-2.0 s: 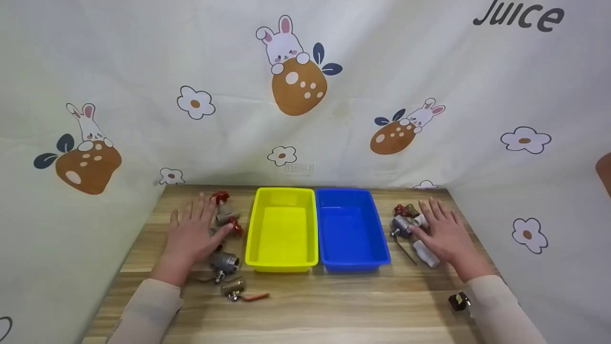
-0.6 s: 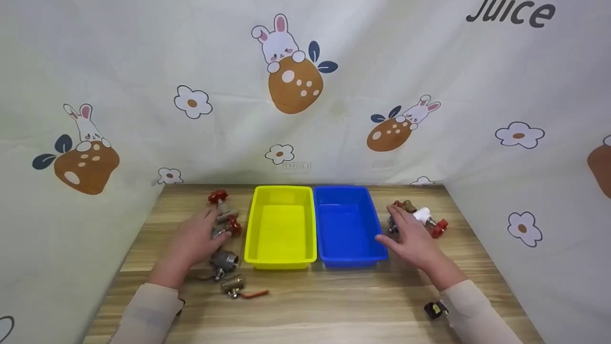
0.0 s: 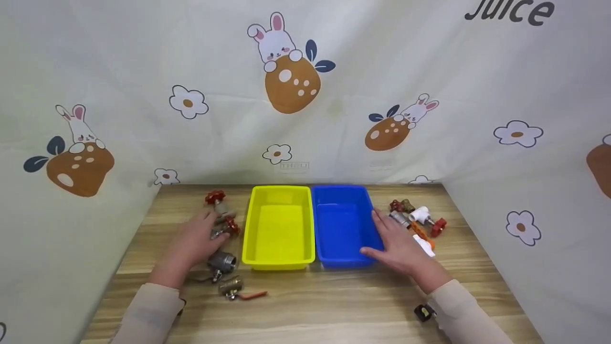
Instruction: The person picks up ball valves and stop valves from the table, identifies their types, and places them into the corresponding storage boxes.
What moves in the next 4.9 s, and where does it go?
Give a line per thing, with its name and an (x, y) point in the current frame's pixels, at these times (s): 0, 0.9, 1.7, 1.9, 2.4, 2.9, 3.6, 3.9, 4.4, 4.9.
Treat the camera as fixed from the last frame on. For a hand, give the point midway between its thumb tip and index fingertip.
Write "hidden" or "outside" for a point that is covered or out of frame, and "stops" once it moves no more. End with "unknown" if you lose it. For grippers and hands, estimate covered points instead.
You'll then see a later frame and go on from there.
steel stop valve with red handwheel: (222, 229) (222, 229) (222, 229) (221, 231) (221, 231) (222, 231) (219, 225) (223, 220) (234, 214) (247, 207)
left hand: (221, 226) (220, 232) (220, 237) (219, 238) (219, 241) (218, 241) (217, 234) (219, 231) (231, 226) (244, 218)

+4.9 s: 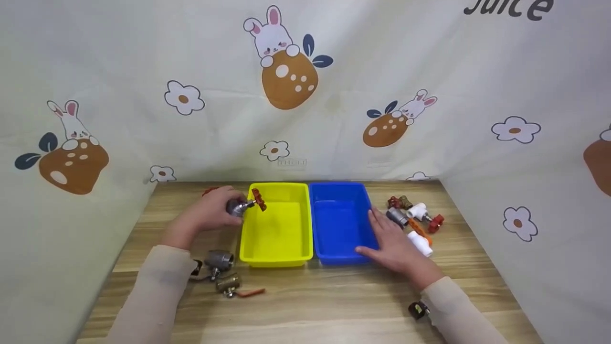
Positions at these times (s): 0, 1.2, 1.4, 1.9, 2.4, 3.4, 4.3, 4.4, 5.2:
steel stop valve with red handwheel: (244, 204) (273, 194) (277, 194) (287, 191) (288, 189) (287, 199) (286, 204) stops
left hand: (241, 215) (267, 204) (272, 203) (282, 200) (283, 198) (282, 208) (282, 213) stops

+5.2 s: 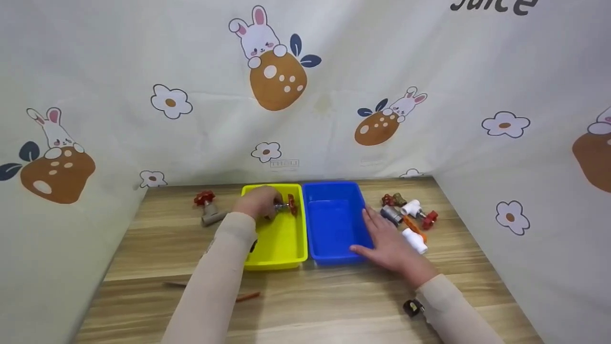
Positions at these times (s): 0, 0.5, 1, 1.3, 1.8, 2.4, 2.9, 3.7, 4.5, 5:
left hand: (275, 215) (275, 214) (274, 213) (275, 211) (277, 205) (257, 190) (235, 187) (217, 197) (218, 211) (218, 211)

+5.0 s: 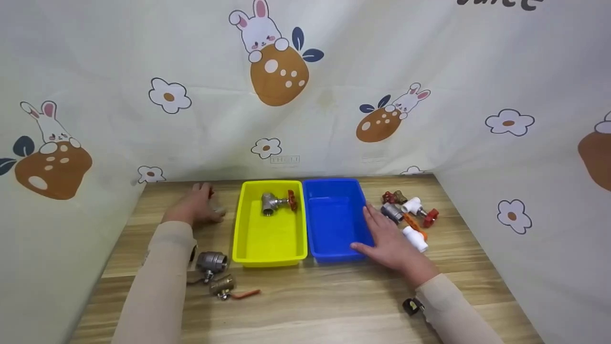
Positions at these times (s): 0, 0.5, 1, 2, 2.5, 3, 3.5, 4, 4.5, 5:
grey plastic stop valve with red handwheel: (213, 205) (213, 206) (213, 207) (230, 190) (244, 190) (265, 197) (279, 202) (288, 209) (293, 211) (295, 212)
left hand: (217, 207) (215, 209) (215, 210) (233, 193) (248, 193) (266, 201) (278, 206) (287, 208) (291, 211) (293, 216)

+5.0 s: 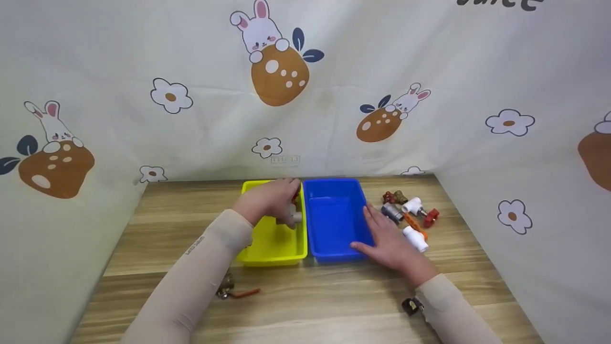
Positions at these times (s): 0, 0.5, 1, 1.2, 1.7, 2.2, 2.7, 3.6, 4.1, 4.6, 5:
grey plastic stop valve with red handwheel: (293, 210) (294, 219) (293, 222) (293, 223) (292, 226) (292, 227) (292, 228) (291, 229) (290, 229) (288, 227) (286, 224)

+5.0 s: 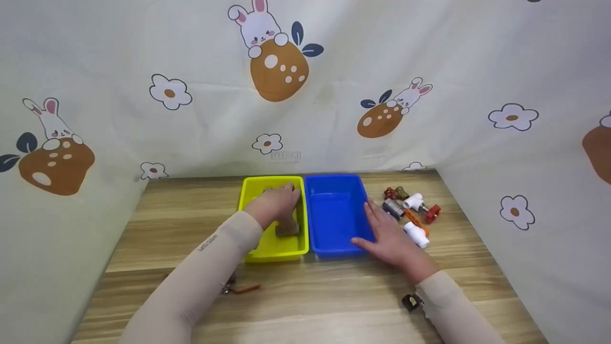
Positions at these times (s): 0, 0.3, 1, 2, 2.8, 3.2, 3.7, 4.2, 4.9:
left hand: (292, 217) (291, 211) (273, 199) (253, 214) (251, 229) stops

